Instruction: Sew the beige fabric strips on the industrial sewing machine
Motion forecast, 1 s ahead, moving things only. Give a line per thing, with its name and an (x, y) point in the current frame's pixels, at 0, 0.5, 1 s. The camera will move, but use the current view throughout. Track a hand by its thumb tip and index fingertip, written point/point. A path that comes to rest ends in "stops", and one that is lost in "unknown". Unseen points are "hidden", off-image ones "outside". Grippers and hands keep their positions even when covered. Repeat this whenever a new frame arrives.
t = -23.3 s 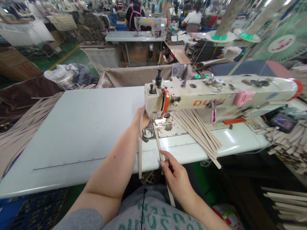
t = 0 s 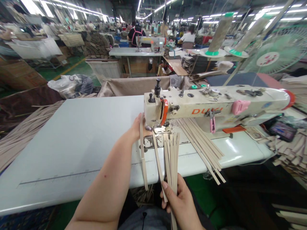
right hand: (161, 179)/(163, 181) (168, 186)/(164, 186) (167, 183)/(166, 190)

